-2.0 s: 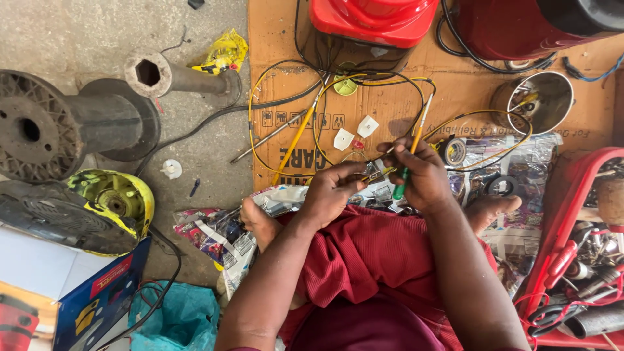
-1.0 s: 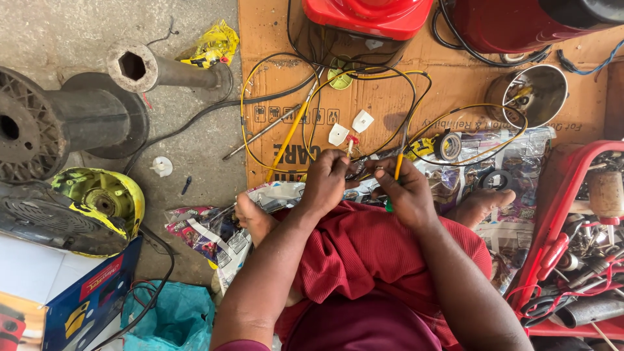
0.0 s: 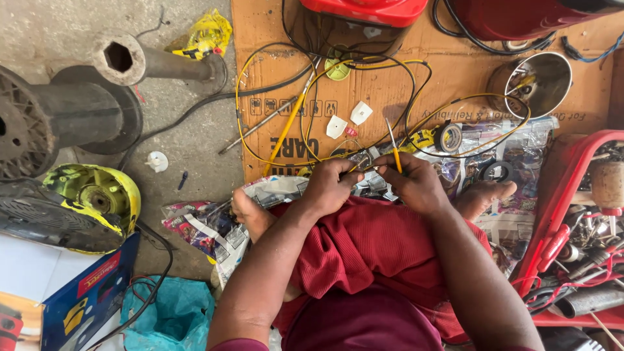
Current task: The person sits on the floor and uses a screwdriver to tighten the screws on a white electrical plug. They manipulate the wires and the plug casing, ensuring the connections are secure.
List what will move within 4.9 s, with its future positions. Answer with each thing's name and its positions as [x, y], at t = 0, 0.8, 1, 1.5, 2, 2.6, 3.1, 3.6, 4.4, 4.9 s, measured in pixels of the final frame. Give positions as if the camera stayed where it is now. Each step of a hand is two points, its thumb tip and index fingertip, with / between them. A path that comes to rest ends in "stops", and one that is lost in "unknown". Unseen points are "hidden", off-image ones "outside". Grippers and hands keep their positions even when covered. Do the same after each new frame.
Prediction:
green-handled screwdriver with yellow shaft: [398, 161] [386, 170] [393, 161] [391, 163] [389, 161] [390, 158] [391, 160] [389, 159] [400, 178] [406, 201]
left hand: [363, 175]/[359, 177] [363, 181]/[358, 177] [363, 181]/[358, 178] [362, 181]/[358, 179] [363, 180]/[359, 181] [361, 177]/[359, 183] [362, 174]/[360, 177] [365, 170]/[366, 180] [355, 156]/[357, 163] [359, 164]/[360, 169]
right hand: [382, 171]/[380, 167] [374, 178]/[371, 171] [373, 174]/[372, 170] [374, 178]/[370, 173] [375, 177]/[369, 169] [376, 176]/[370, 167] [375, 163]/[372, 166] [374, 163]/[373, 169] [409, 202]/[410, 178] [417, 215]/[420, 201]

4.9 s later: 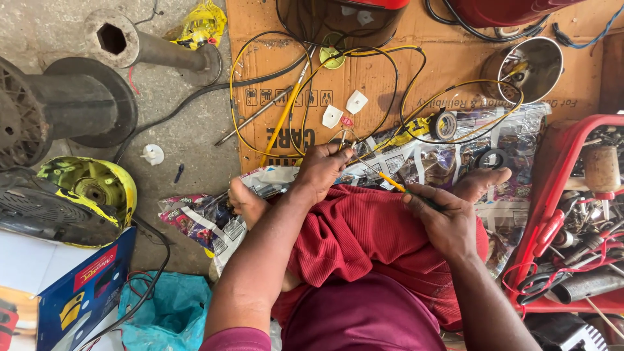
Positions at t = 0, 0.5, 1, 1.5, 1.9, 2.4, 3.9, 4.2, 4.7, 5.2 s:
green-handled screwdriver with yellow shaft: [398, 186] [398, 185] [397, 186] [397, 187] [394, 189] [395, 187] [390, 190] [392, 186] [392, 187] [406, 198]
right hand: [409, 199]/[411, 186] [410, 196]/[411, 187] [409, 199]/[411, 187] [415, 196]/[407, 187] [400, 209]/[402, 190] [402, 203]/[407, 192] [405, 189]/[401, 196] [400, 199]/[404, 188] [405, 203]/[405, 193] [425, 213]/[421, 210]

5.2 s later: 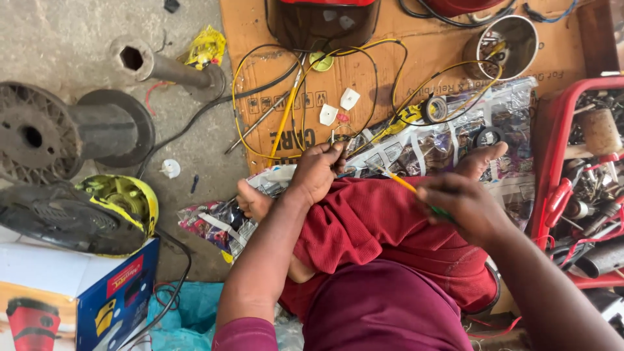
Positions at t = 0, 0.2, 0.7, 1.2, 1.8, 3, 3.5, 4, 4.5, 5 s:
green-handled screwdriver with yellow shaft: [409, 187] [409, 248] [398, 249] stops
small red plug pin holder: [343, 118] [343, 118] [343, 118] [343, 118] [343, 118] [339, 142] [338, 149] [328, 139] [328, 143] [324, 136]
left hand: [341, 148]/[346, 149] [344, 151]/[349, 145] [348, 151]/[349, 146] [351, 147]/[349, 141] [349, 151]/[350, 149] [339, 142]/[340, 146] [338, 144]/[338, 137] [321, 137]/[322, 132] [316, 136]/[316, 136] [314, 134]/[313, 135]
right hand: [428, 196]/[424, 195] [426, 257]/[418, 248] [365, 134]/[356, 134] [363, 133]/[359, 136] [350, 135]/[354, 146] [348, 138]/[347, 132] [350, 150]/[344, 144] [343, 138]/[339, 133] [336, 145]/[335, 136] [347, 131]/[338, 135]

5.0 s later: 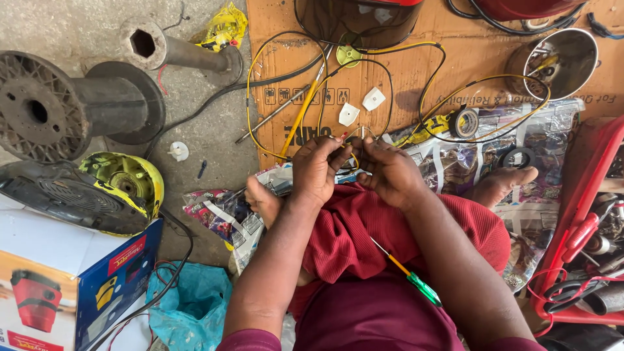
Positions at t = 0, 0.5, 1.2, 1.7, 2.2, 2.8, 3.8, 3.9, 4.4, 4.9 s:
small red plug pin holder: [345, 144] [347, 141] [360, 155] [364, 144] [367, 154] [366, 152] [373, 167] stops
left hand: [334, 140]/[333, 141] [341, 142]/[345, 137] [357, 155]/[362, 153] [357, 145]/[361, 137] [363, 153]/[361, 147] [364, 154]/[359, 133] [370, 168]/[373, 156] [370, 171]/[373, 160] stops
right hand: [371, 142]/[361, 144] [368, 150]/[366, 149] [367, 157]/[370, 154] [376, 155]/[371, 153] [373, 156]/[376, 155] [383, 160]/[377, 160] [386, 162]/[380, 157] [384, 166]/[378, 159] [380, 170]/[374, 163] [385, 167]/[380, 162]

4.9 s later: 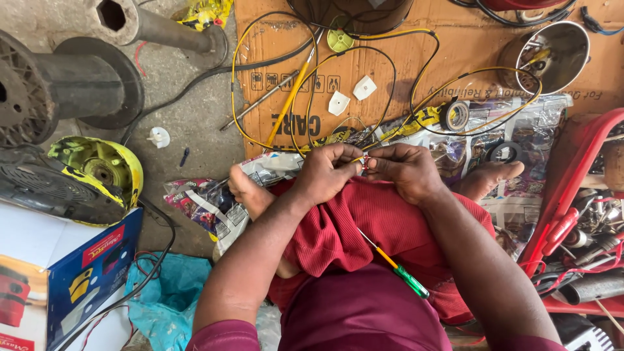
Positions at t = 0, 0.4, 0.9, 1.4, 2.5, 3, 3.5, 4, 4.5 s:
white plug casing half: [338, 103] [338, 103] [338, 103] [338, 103] [338, 103] [338, 103] [338, 97] [354, 158] [360, 160]
left hand: [360, 165]/[361, 156] [358, 162]/[362, 157] [357, 159]/[358, 155] [355, 164]/[354, 155] [351, 160]/[351, 156] [353, 161]/[351, 154] [338, 96]/[332, 101] [358, 156]/[362, 155] [357, 152]/[361, 152]
right hand: [375, 160]/[370, 155] [373, 166]/[364, 157] [368, 166]/[363, 159] [372, 166]/[366, 160] [368, 169]/[358, 151] [365, 163]/[360, 158] [366, 172]/[359, 166] [374, 164]/[368, 157] [380, 157]/[373, 151]

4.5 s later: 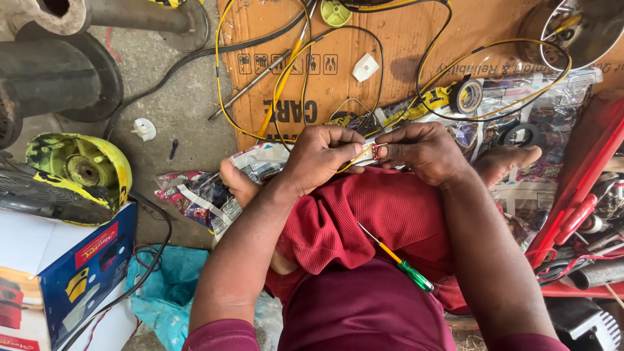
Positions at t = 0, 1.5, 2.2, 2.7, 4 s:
yellow and black wire with metal pins: [421, 66] [431, 50] [425, 57] stops
white plug casing half: [364, 154] [362, 139] [366, 134] [369, 128] [369, 128]
small red plug pin holder: [375, 152] [366, 146] [375, 125] stops
left hand: [360, 147]/[364, 146] [359, 145]/[357, 133] [361, 152]/[357, 126] [353, 136]/[355, 131] [351, 136]/[348, 117]
right hand: [385, 150]/[378, 143] [374, 150]/[375, 135] [383, 121]/[375, 128] [389, 119]/[383, 125] [388, 119]/[380, 123]

